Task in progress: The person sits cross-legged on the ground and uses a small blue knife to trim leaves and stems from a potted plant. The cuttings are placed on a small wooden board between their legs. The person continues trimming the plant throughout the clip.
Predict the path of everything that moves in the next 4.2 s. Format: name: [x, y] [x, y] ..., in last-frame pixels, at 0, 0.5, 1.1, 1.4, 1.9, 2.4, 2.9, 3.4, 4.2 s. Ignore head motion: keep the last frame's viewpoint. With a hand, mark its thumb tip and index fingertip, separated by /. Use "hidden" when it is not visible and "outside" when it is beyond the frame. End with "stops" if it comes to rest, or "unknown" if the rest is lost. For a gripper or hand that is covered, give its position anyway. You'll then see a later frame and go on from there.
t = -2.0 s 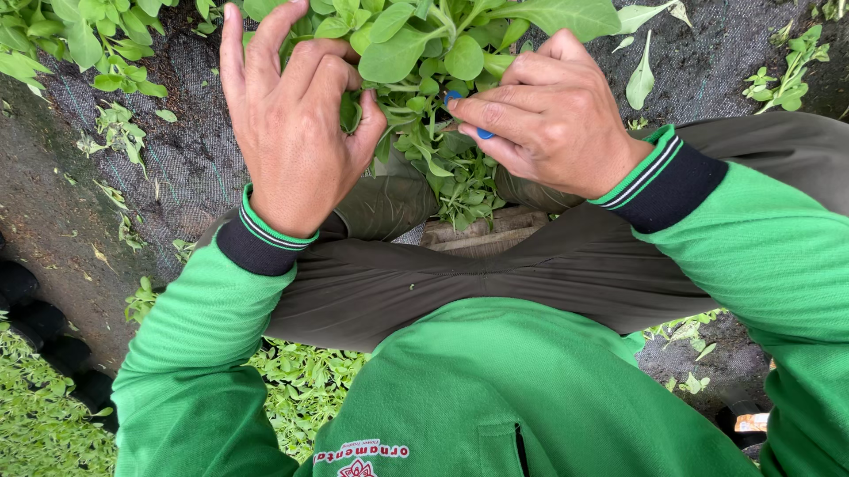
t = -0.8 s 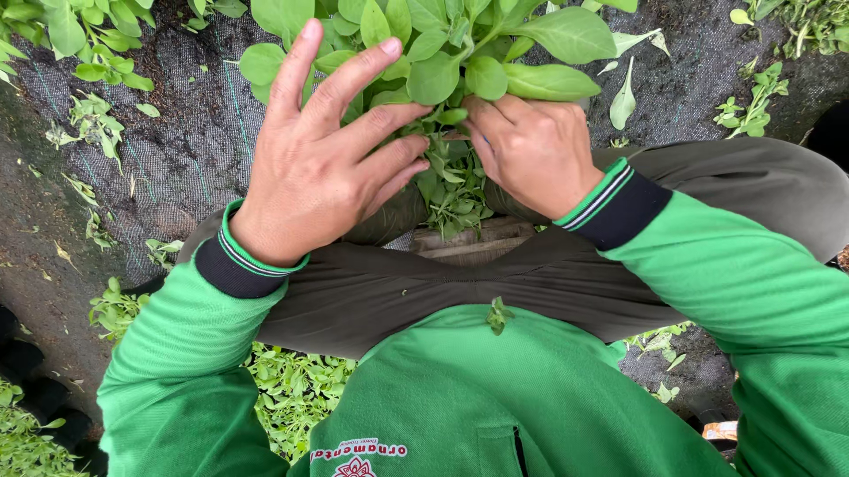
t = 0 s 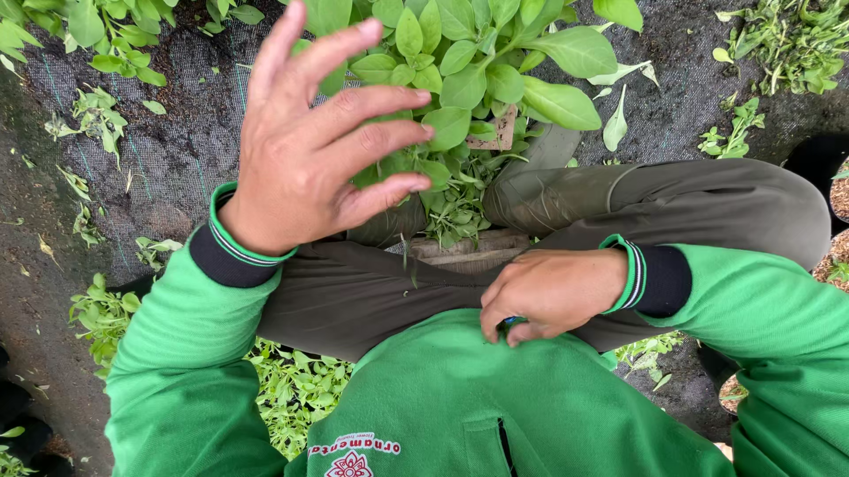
small blue knife: [509, 322] [507, 316] [539, 122] [514, 132] [519, 136] [523, 140] hidden hidden [476, 170]
left hand: [411, 185]/[411, 138] [429, 163]/[436, 113] [440, 169]/[438, 162] [438, 181]/[442, 159] [436, 176]/[440, 161] [441, 197]/[441, 178] [428, 183]/[428, 133] [420, 178]/[430, 145] [392, 217]/[391, 188]
right hand: [515, 351]/[490, 339] [515, 325]/[498, 317] [538, 112]/[532, 109] [505, 142]/[500, 122] [496, 150]/[489, 132] [504, 137]/[498, 122] [487, 147]/[479, 130] [466, 141]/[463, 127] [469, 172]/[471, 162]

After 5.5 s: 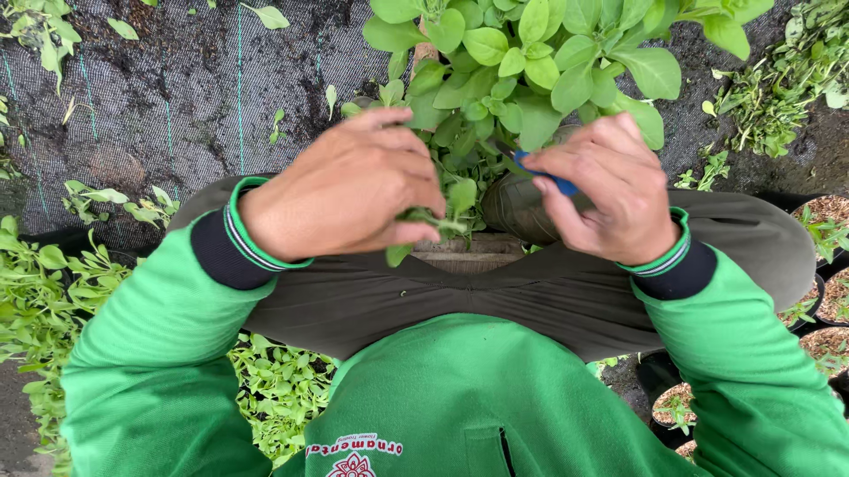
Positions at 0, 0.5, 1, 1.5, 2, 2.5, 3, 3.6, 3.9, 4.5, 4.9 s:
small blue knife: [533, 166] [564, 173] [522, 146] [557, 176] [682, 146] [687, 126] [617, 100] [606, 91] [611, 90] [623, 127] [602, 117]
left hand: [427, 241]/[430, 216] [459, 113]/[474, 83] [436, 99]/[443, 93] [444, 226]/[460, 197] [585, 140]/[618, 106] [580, 37]/[608, 18] [587, 29]/[592, 18] [573, 34]/[570, 21] [582, 26]/[580, 5] [583, 145]/[591, 102] [523, 89]/[514, 81]
right hand: [540, 173]/[535, 159] [568, 182]/[571, 167] [512, 154]/[514, 130] [547, 175]/[554, 160] [677, 150]/[685, 141] [676, 136]/[699, 122] [599, 120]/[616, 94] [590, 112]/[611, 81] [594, 111]/[617, 79] [616, 138]/[642, 123] [588, 124]/[610, 108]

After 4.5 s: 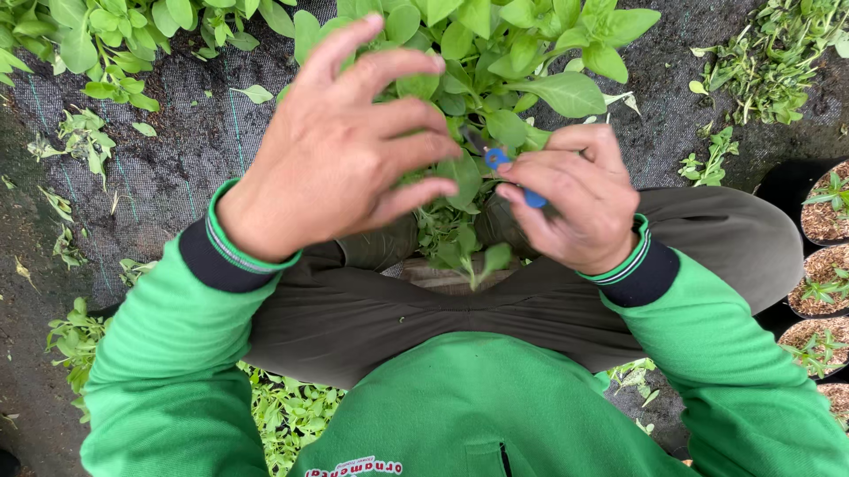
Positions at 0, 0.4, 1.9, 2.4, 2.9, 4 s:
small blue knife: [504, 167] [482, 161] [448, 157] [454, 153] [446, 139] [428, 94]
left hand: [449, 198]/[444, 161] [419, 144]/[411, 138] [387, 72]/[397, 39] [317, 67]/[339, 44] [403, 127]/[380, 99] [350, 167]/[345, 154]
right hand: [507, 175]/[515, 164] [478, 167]/[481, 156] [452, 170]/[443, 153] [461, 169]/[451, 155] [446, 155]/[439, 138] [441, 99]/[424, 91]

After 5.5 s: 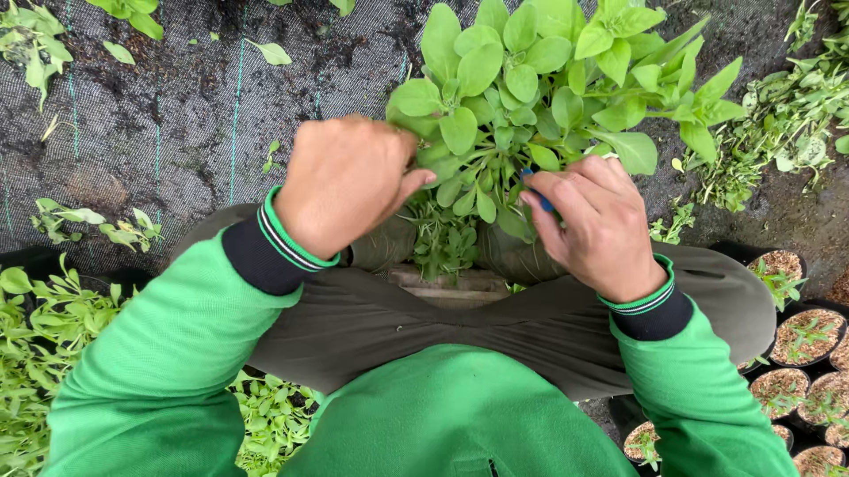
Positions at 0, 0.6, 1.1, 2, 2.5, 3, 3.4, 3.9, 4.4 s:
small blue knife: [535, 187] [547, 178] [617, 173] [598, 174] [589, 175] [640, 221] [603, 232] [579, 218] [592, 223]
left hand: [430, 179]/[389, 168] [425, 201]/[401, 188] [512, 224]/[538, 161] [499, 237]/[506, 188] [530, 243]/[545, 225] [557, 228]/[569, 199] [553, 191]/[569, 173] [550, 177]/[563, 161] [556, 186]/[567, 173]
right hand: [524, 198]/[531, 183] [546, 185]/[546, 170] [623, 178]/[628, 166] [571, 171]/[565, 163] [586, 177]/[585, 168] [638, 218]/[651, 213] [600, 249]/[614, 229] [566, 240]/[587, 208] [588, 242]/[601, 219]

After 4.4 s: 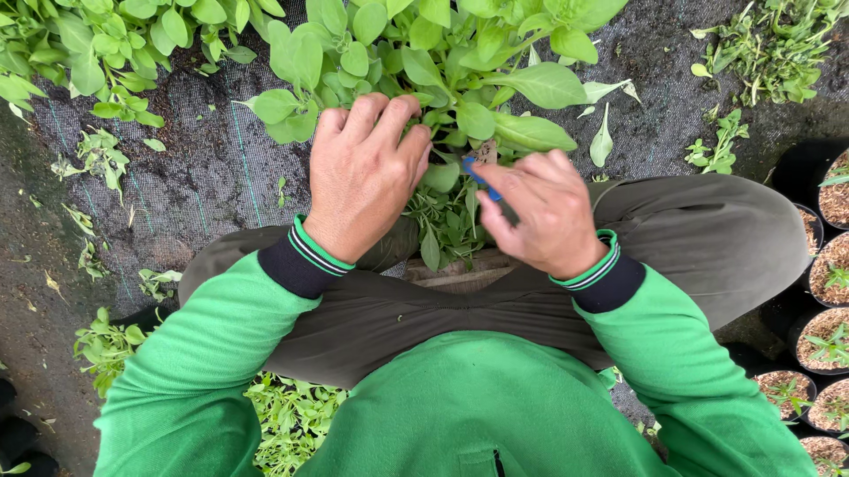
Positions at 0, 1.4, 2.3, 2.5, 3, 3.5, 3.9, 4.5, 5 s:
small blue knife: [478, 174] [506, 178] [509, 160] [500, 147] [485, 143] [507, 175] [523, 173] [491, 136] [448, 115]
left hand: [425, 148]/[422, 132] [457, 159]/[453, 147] [456, 106]/[478, 67] [460, 102]/[467, 73] [452, 108]/[466, 71] [472, 116]/[464, 85] [433, 117]/[441, 103] [408, 120]/[398, 114] [400, 109]/[399, 106]
right hand: [486, 194]/[479, 167] [508, 185]/[504, 175] [506, 188]/[510, 161] [496, 180]/[500, 150] [482, 174]/[485, 146] [502, 182]/[510, 168] [522, 174]/[528, 166] [497, 144]/[498, 134] [454, 130]/[444, 113]

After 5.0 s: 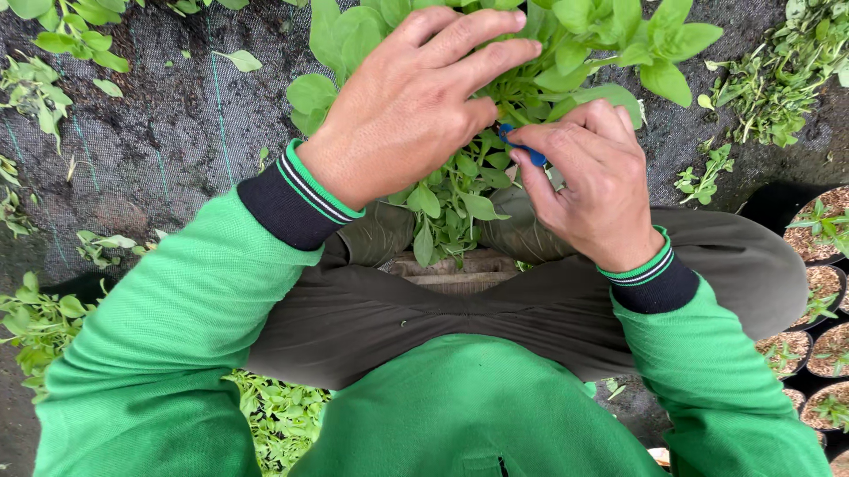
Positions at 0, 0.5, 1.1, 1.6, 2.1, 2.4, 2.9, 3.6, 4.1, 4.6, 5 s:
small blue knife: [517, 140] [508, 140] hidden hidden hidden [581, 235] [506, 199] [508, 185] [490, 174] [481, 172] [479, 166]
leafy stem cutting: [517, 119] [506, 112] [526, 141] [505, 202] [491, 245] hidden hidden hidden hidden hidden hidden
left hand: [466, 126]/[463, 121] [465, 130]/[454, 126] [466, 125]/[456, 124] [468, 127]/[457, 121] [391, 155]/[408, 126] [432, 187]/[421, 156] [411, 142]/[408, 133] [423, 130]/[421, 112] [418, 140]/[418, 117] [419, 140]/[416, 107] [422, 143]/[421, 113]
right hand: [518, 156]/[516, 140] [509, 148]/[504, 130] [589, 139]/[559, 129] [504, 127]/[516, 141] [514, 257]/[498, 233] [558, 232]/[522, 208] [511, 205]/[510, 185] [514, 187]/[502, 169] [497, 182]/[478, 161] [492, 183]/[472, 159] [488, 178]/[467, 155]

